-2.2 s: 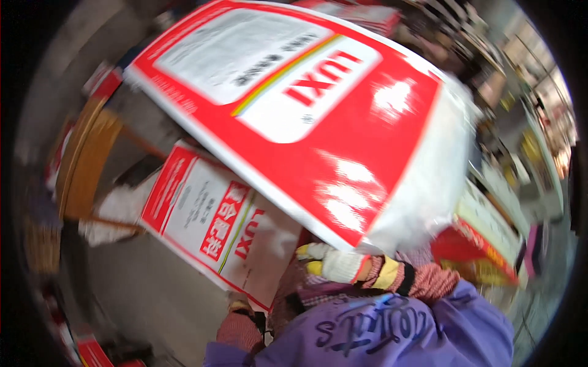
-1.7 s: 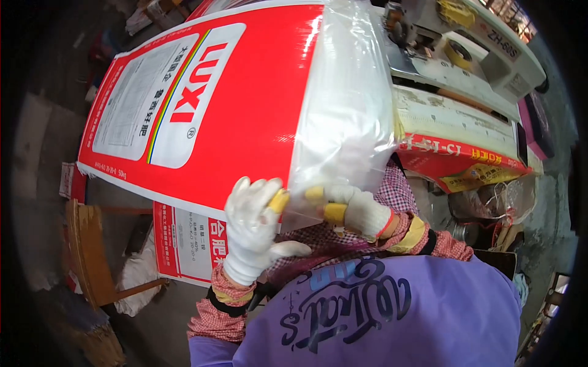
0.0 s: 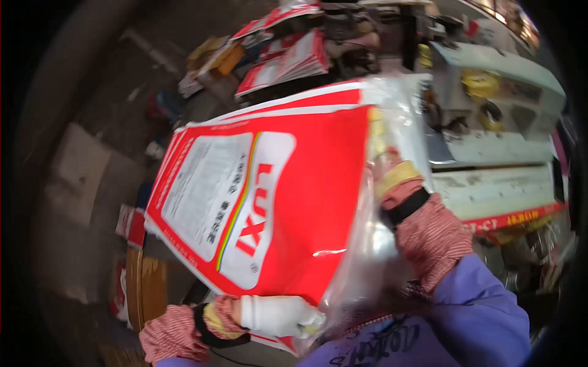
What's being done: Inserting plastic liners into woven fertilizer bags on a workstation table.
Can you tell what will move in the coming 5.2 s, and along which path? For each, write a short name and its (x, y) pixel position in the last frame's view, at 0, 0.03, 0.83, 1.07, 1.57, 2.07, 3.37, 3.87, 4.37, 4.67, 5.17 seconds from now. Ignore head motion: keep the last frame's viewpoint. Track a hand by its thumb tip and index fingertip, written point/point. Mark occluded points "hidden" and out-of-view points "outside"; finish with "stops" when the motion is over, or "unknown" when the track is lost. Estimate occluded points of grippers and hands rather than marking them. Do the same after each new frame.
red and white LUXI woven bag with plastic liner: (262, 206) (264, 207) (255, 243) (255, 236) (278, 183) (289, 196) (322, 238) (329, 212) (311, 199) (315, 130) (291, 140)
left hand: (309, 332)/(309, 330) (305, 331)/(304, 328) (353, 113)/(354, 107) (340, 91)/(337, 87) outside (347, 7)/(328, 11) (409, 117)/(412, 116) (397, 74)/(397, 70) (450, 146)/(456, 137) (463, 221)/(464, 206) (442, 222)/(389, 191)
right hand: (357, 176)/(351, 162) (354, 178)/(348, 163) (306, 190)/(299, 184) (307, 210)/(289, 197) (394, 228)/(379, 227) (433, 215)/(435, 188) (459, 276)/(459, 269) (449, 230)/(443, 211) (431, 154)/(429, 151) (419, 145)/(417, 144) (419, 155)/(419, 148)

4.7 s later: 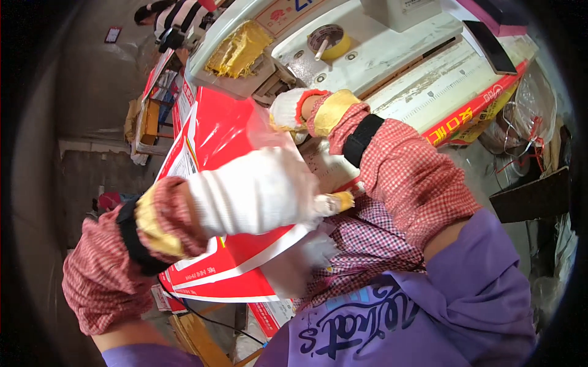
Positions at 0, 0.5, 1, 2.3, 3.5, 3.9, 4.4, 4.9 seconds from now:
red and white LUXI woven bag with plastic liner: (225, 151) (213, 175) (213, 190) (217, 203) (230, 209) (221, 172) (193, 197) (210, 143)
left hand: (303, 210)/(300, 192) (214, 257)/(194, 239) (255, 258)/(240, 265) (253, 299)/(249, 293) (333, 304)/(337, 298) (190, 210)/(173, 203) (259, 192)/(260, 149) (233, 233)/(252, 203)
right hand: (280, 126)/(284, 122) (288, 134)/(285, 126) (293, 153)/(293, 141) (296, 157)/(298, 148) (293, 150)/(302, 146) (280, 155)/(284, 152) (285, 144)/(285, 138) (293, 146)/(281, 127)

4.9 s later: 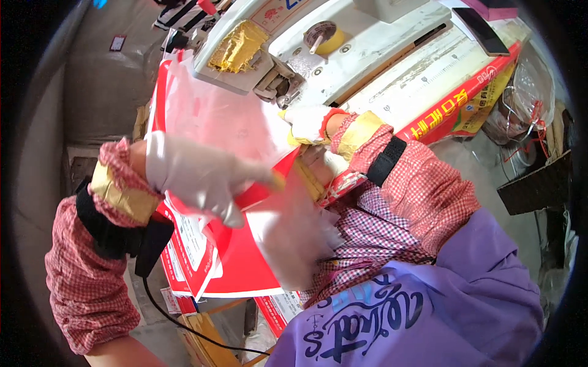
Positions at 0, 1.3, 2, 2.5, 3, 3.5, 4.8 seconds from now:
red and white LUXI woven bag with plastic liner: (216, 138) (198, 134) (212, 167) (223, 171) (198, 136) (176, 158) (162, 206)
left hand: (234, 213)/(254, 187) (280, 197)/(264, 184) (298, 240)/(304, 224) (285, 250)/(282, 245) (273, 143)/(270, 141) (126, 221)/(126, 216) (178, 251)/(177, 246)
right hand: (295, 138)/(284, 121) (269, 146)/(272, 142) (282, 144)/(284, 143) (303, 150)/(305, 148) (262, 123)/(260, 126) (247, 142)/(249, 137) (163, 79)/(174, 75)

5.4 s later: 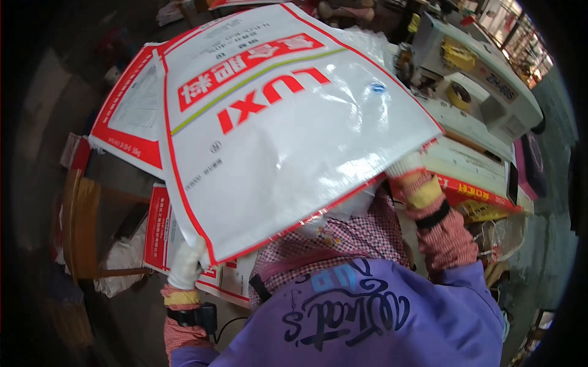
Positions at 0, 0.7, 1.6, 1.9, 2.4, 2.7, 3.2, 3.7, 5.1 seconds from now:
red and white LUXI woven bag with plastic liner: (280, 133) (219, 142) (202, 260) (197, 247) (192, 249) (207, 257) (203, 246) (185, 254) (185, 254)
red and white LUXI woven bag with plastic liner: (138, 110) (138, 110) (138, 110) (138, 110) (138, 110) (138, 110) (138, 110) (138, 110) (233, 106)
left hand: (199, 239)/(211, 239) (210, 254)/(221, 245) (256, 325)/(254, 324) (234, 297)/(235, 297) (212, 281)/(208, 278) (264, 318)/(263, 317) (249, 299)/(249, 299) (245, 301)/(237, 299) (287, 144)/(280, 140)
right hand: (376, 153)/(373, 139) (413, 142)/(397, 119) (271, 203)/(271, 206) (264, 211)/(266, 212) (270, 208)/(266, 208) (275, 210)/(274, 208) (277, 209)/(274, 206) (266, 254)/(258, 242) (300, 146)/(309, 147)

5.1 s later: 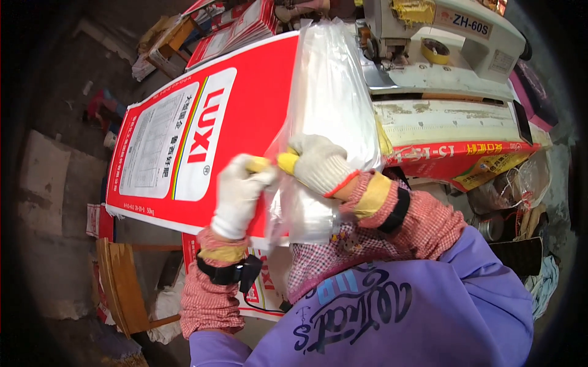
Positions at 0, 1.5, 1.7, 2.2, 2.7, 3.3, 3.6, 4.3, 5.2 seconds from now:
red and white LUXI woven bag with plastic liner: (225, 138) (220, 153) (217, 156) (225, 152) (237, 119) (268, 136) (262, 141) (322, 154) (301, 113)
left hand: (268, 166)/(263, 164) (290, 45)/(288, 46) (275, 51)/(273, 50) (250, 22)/(248, 23) outside outside outside (352, 51)/(356, 45) outside
right hand: (286, 161)/(298, 157) (231, 90)/(236, 85) (226, 97)/(223, 92) (226, 100)/(224, 101) (300, 223)/(280, 199) (376, 130)/(370, 110) (353, 130)/(350, 118) (435, 187)/(426, 176) (367, 98)/(366, 92)

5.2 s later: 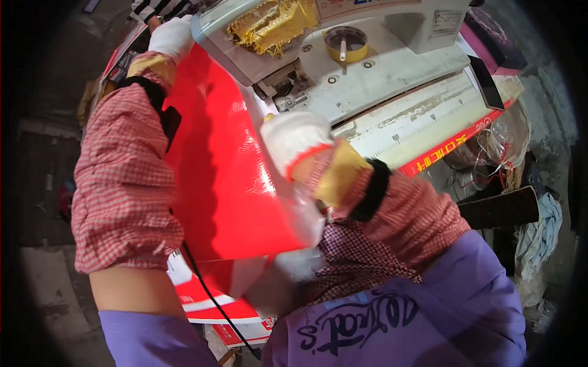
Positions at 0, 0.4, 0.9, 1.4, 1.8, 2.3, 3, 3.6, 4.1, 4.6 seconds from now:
red and white LUXI woven bag with plastic liner: (225, 179) (221, 209) (192, 187) (217, 201) (218, 206) (210, 181) (196, 214) (199, 188) (194, 173) (212, 197)
left hand: (191, 35)/(189, 26) (264, 146)/(260, 124) (176, 309)/(150, 293) (328, 313)/(324, 303) (310, 326)/(307, 317) (261, 329)/(247, 319) (277, 335)/(282, 314) (300, 323)/(278, 317) (260, 216)/(263, 196) (281, 238)/(293, 215)
right hand: (277, 151)/(275, 141) (277, 134)/(274, 124) (279, 134)/(279, 131) (300, 258)/(294, 243) (286, 155)/(291, 141) (284, 160)/(287, 148) (264, 164)/(268, 157) (263, 151)/(269, 151) (266, 148)/(268, 146) (287, 149)/(286, 143)

